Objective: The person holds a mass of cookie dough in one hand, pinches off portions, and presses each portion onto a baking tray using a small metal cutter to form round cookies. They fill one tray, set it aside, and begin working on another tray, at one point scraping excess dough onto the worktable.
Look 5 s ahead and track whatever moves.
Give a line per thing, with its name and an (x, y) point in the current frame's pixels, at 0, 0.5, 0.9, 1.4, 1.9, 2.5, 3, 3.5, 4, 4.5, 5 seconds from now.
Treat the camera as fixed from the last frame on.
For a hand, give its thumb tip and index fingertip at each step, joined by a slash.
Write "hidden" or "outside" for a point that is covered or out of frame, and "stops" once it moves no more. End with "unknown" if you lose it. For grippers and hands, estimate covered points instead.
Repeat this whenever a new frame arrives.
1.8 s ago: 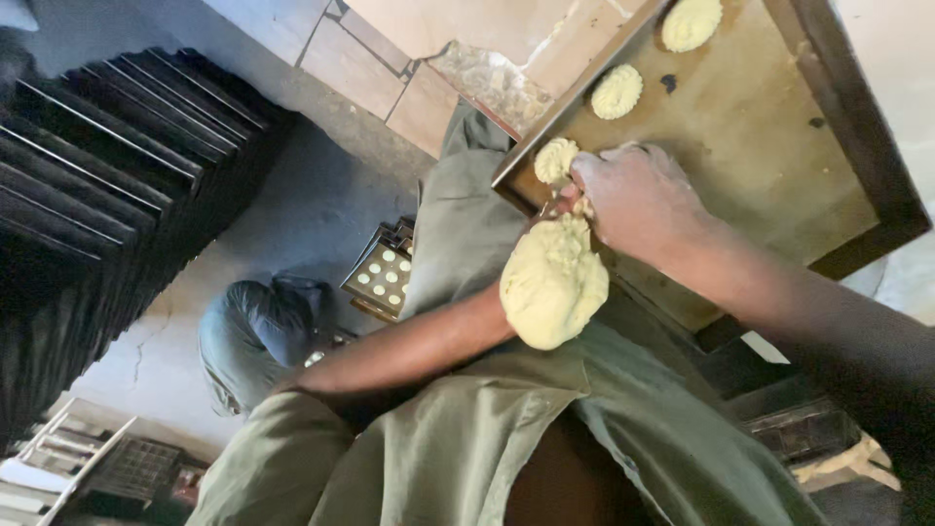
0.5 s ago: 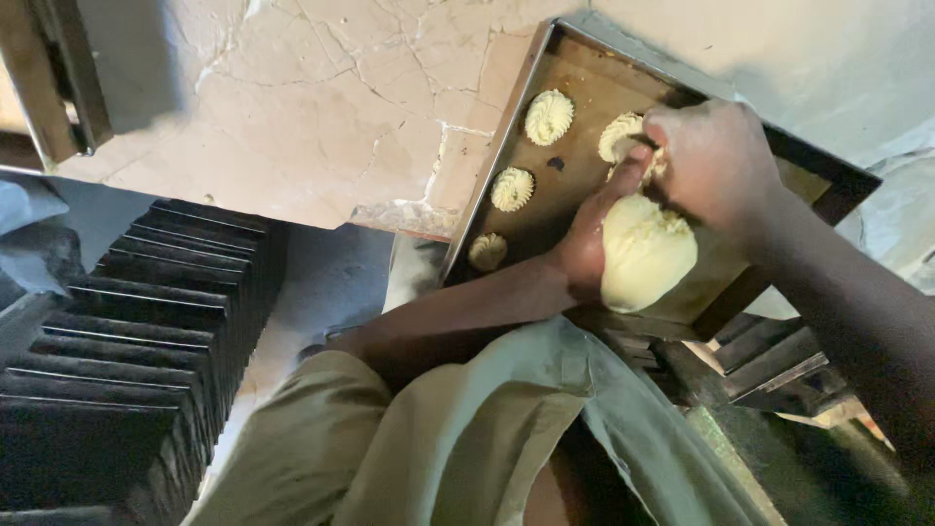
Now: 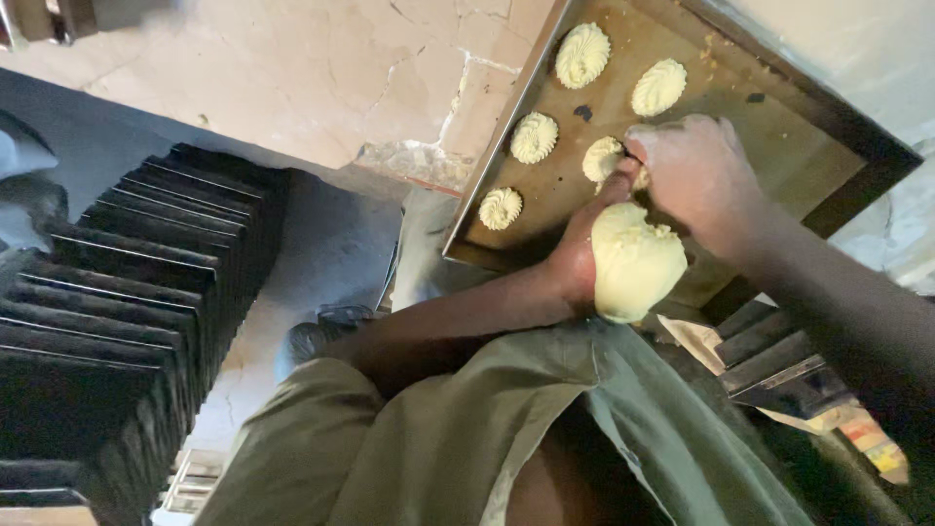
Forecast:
mass of yellow cookie dough: (636, 263) (596, 302) (590, 303) (664, 292) (735, 263) (708, 229) (667, 261) (636, 299) (627, 313) (635, 307) (686, 280)
small metal cookie cutter nozzle: (619, 158) (594, 218) (626, 211) (680, 200) (763, 159) (719, 127) (673, 176) (650, 221) (647, 224) (643, 228) (709, 205)
left hand: (615, 174)/(655, 183) (600, 222)/(623, 222) (565, 231)/(602, 242) (689, 218)/(733, 224) (770, 174)/(809, 201) (728, 145)/(762, 165) (670, 198)/(697, 197) (650, 228)/(673, 235) (620, 240)/(647, 247) (639, 245)/(670, 250) (717, 236)/(723, 232)
right hand: (640, 172)/(642, 165) (624, 256)/(627, 235) (584, 227)/(588, 215) (730, 306)/(756, 260) (777, 301)/(818, 248) (750, 162)/(758, 142) (708, 231)/(711, 202) (689, 281)/(690, 241) (629, 247)/(645, 239) (687, 359)/(678, 288) (739, 251)/(749, 217)

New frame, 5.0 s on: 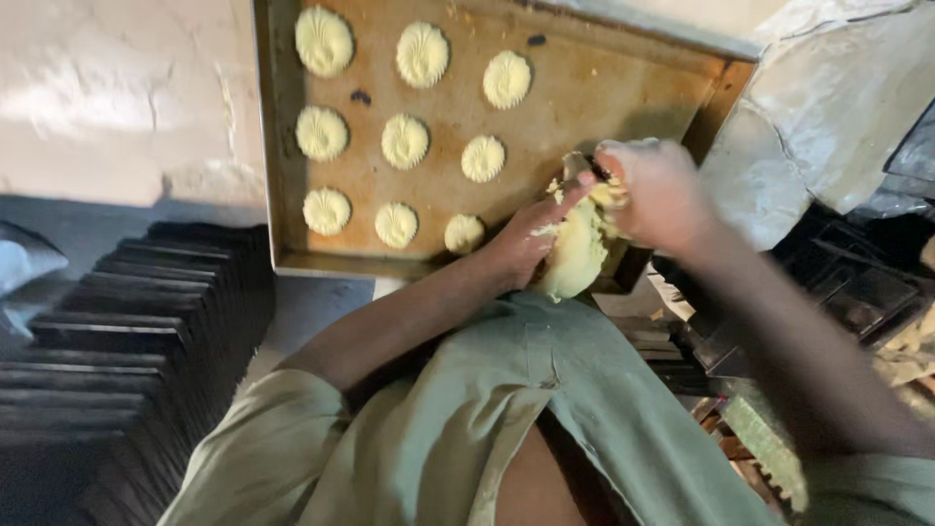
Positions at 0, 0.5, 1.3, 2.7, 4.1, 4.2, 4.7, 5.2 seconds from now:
mass of yellow cookie dough: (576, 248) (638, 201) (581, 281) (618, 253) (656, 254) (638, 270) (629, 291) (602, 303)
small metal cookie cutter nozzle: (576, 165) (571, 182) (565, 209) (613, 179) (617, 184) (614, 192) (598, 225) (587, 216)
left hand: (584, 194)/(606, 190) (601, 115)/(650, 127) (566, 204)/(601, 209) (617, 201)/(655, 213) (619, 201)/(656, 203) (619, 213)/(645, 216) (615, 244)/(641, 244) (589, 248)/(619, 240)
right hand: (613, 205)/(610, 167) (624, 128)/(634, 119) (598, 225)/(588, 209) (655, 283)/(677, 223) (640, 186)/(648, 182) (640, 204)/(652, 196) (638, 255)/(639, 240) (620, 294)/(616, 262)

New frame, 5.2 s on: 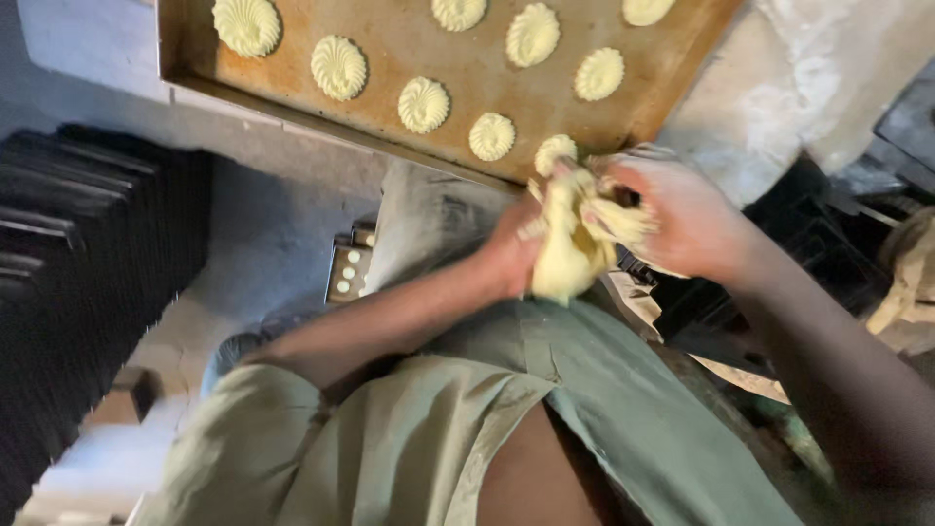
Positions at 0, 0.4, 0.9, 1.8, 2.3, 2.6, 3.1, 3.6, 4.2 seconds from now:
mass of yellow cookie dough: (568, 241) (572, 205) (605, 146) (397, 154) (393, 58) (469, 124) (520, 142) (565, 157) (585, 165)
small metal cookie cutter nozzle: (567, 131) (558, 104) outside outside outside outside (598, 46) (612, 66) (644, 82)
left hand: (563, 172)/(596, 173) (567, 114)/(593, 120) outside/(754, 53) (474, 91)/(510, 141) outside/(505, 24) (527, 18)/(555, 47) (586, 64)/(604, 85) (605, 87)/(632, 115) (641, 85)/(665, 134)
right hand: (592, 215)/(593, 180) (582, 259)/(613, 171) (633, 241)/(830, 119) (358, 182)/outside (544, 5)/outside outside (640, 63)/(643, 22) (694, 92)/(743, 60) (732, 165)/(777, 134)

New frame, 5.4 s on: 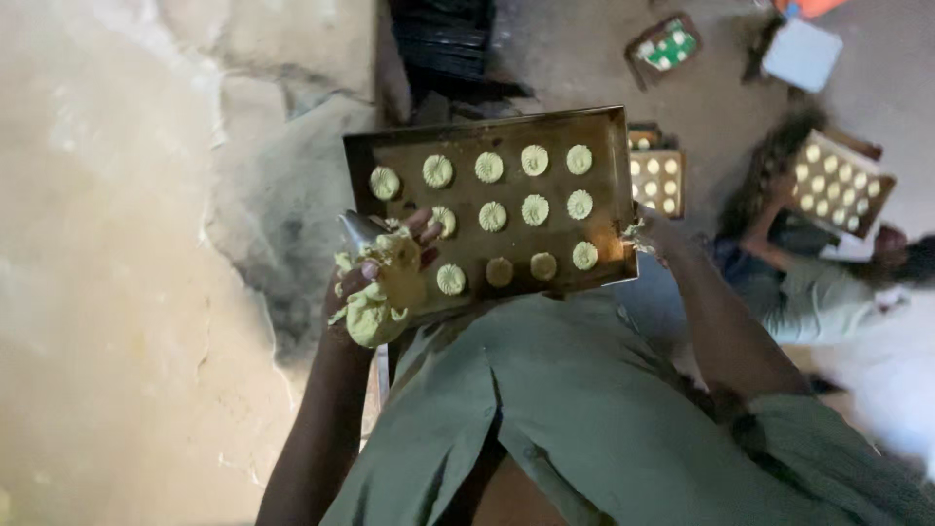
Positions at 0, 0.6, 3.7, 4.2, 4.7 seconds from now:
mass of yellow cookie dough: (383, 289) (578, 200) (342, 441) (348, 340) (324, 305)
small metal cookie cutter nozzle: (358, 229) (566, 152) (284, 452) (295, 350) (270, 307)
browned metal baking tray: (494, 212) (650, 216) hidden hidden hidden
pale metal baking tray: hidden hidden (237, 223) (302, 217) (252, 264)
left hand: (373, 271)/(423, 219) (583, 169)/(572, 168) (284, 470)/(290, 401) (297, 358)/(309, 304) (264, 306)/(272, 279)
right hand: (607, 218)/(605, 210) (654, 208)/(645, 220) (298, 287)/(288, 286) (272, 83)/(248, 75) (273, 304)/(265, 298)

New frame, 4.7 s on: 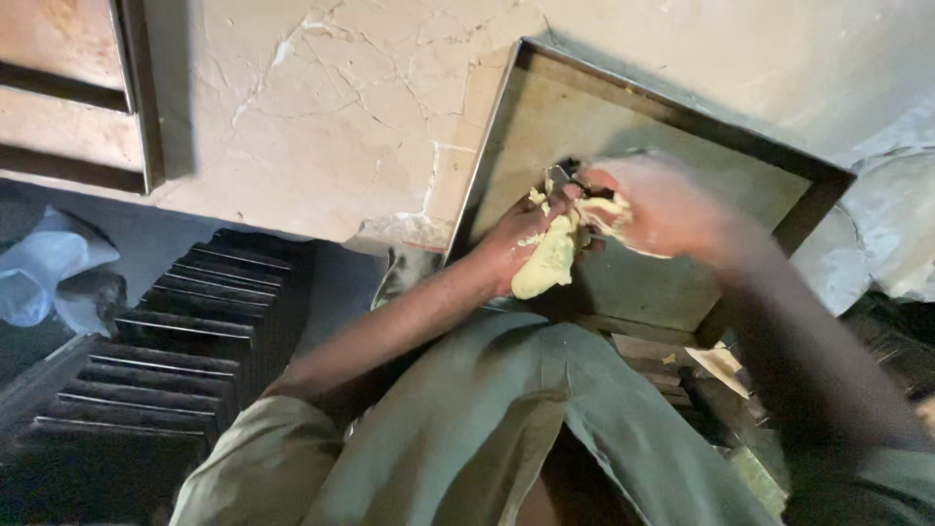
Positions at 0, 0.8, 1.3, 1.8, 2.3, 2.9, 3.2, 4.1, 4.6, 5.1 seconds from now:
mass of yellow cookie dough: (548, 257) (581, 245) (563, 293) (545, 313) (587, 321) (644, 229) (660, 247) (598, 301) (592, 326) (638, 315)
small metal cookie cutter nozzle: (560, 175) (556, 170) (539, 224) (503, 247) (565, 224) (625, 150) (613, 173) (575, 245) (602, 238) (631, 230)
left hand: (572, 187)/(590, 190) (548, 195)/(584, 178) (536, 234)/(561, 219) (507, 263)/(538, 250) (565, 242)/(598, 242) (630, 176)/(651, 173) (623, 181)/(651, 175) (577, 255)/(602, 251) (560, 271)/(581, 266) (612, 254)/(635, 238)
right hand: (585, 228)/(583, 195) (599, 204)/(606, 189) (567, 243)/(560, 220) (525, 250)/(523, 237) (587, 319)/(568, 281) (677, 174)/(665, 166) (639, 182)/(643, 165) (607, 286)/(600, 261) (554, 268)/(567, 259) (644, 304)/(672, 247)

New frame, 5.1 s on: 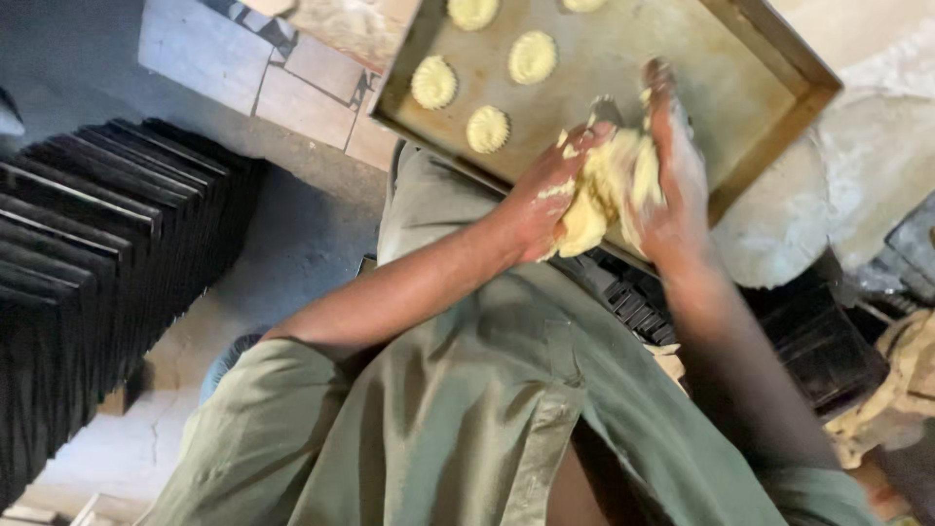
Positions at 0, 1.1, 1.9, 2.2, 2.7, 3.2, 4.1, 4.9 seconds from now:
mass of yellow cookie dough: (596, 199) (649, 175) (595, 230) (589, 243) (573, 249) (602, 230) (629, 127) (691, 150)
small metal cookie cutter nozzle: (605, 111) (635, 84) (592, 161) (574, 173) (564, 179) (612, 145) hidden (777, 58)
left hand: (579, 135)/(607, 128) (648, 92)/(670, 116) (590, 179)/(608, 177) (575, 187)/(598, 186) (554, 182)/(586, 176) (615, 154)/(617, 165) (637, 146)/(634, 74) (767, 64)/(786, 120)
right hand: (608, 157)/(652, 80) (656, 106)/(665, 93) (625, 196)/(617, 174) (608, 208)/(597, 193) (581, 212)/(585, 177) (625, 283)/(662, 199) (585, 187)/(688, 77) (764, 189)/(810, 137)

